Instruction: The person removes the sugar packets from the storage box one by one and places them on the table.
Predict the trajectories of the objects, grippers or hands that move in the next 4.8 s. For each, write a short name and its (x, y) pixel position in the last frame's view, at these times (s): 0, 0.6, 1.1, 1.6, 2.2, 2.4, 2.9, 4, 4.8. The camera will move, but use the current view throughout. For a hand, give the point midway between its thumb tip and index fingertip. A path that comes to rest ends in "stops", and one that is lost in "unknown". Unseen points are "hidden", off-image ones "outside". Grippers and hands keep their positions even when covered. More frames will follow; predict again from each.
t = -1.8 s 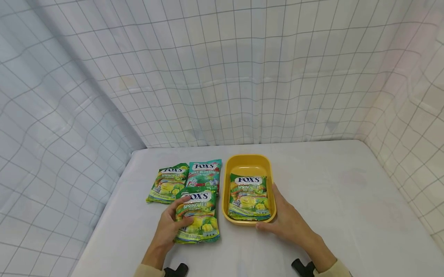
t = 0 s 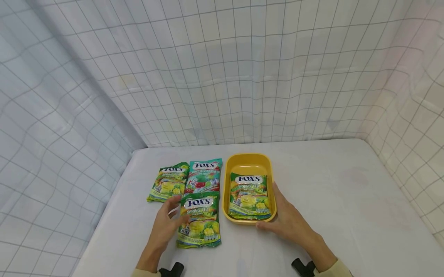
left hand: (179, 203) (188, 191) (201, 185) (215, 181) (229, 183) (231, 184) (233, 186) (237, 187) (237, 186)

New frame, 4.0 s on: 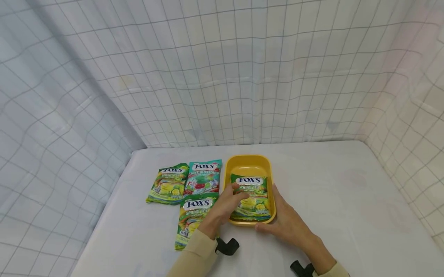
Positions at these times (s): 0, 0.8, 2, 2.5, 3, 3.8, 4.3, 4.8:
green Fox's candy packet: (249, 198) (250, 196) (252, 195) (251, 194) (249, 191) (243, 188) (233, 188) (216, 191)
left hand: (237, 189) (237, 187) (245, 187) (242, 188) (238, 186) (229, 183) (217, 184) (201, 187)

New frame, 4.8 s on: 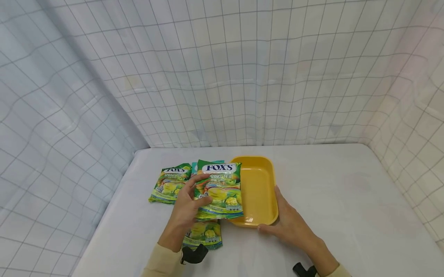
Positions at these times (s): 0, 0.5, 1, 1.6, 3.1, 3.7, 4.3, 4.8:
green Fox's candy packet: (219, 191) (199, 194) (182, 197) (167, 203) (158, 223) stops
left hand: (204, 187) (186, 190) (169, 193) (154, 199) (147, 218) (146, 218) (149, 222) (147, 212)

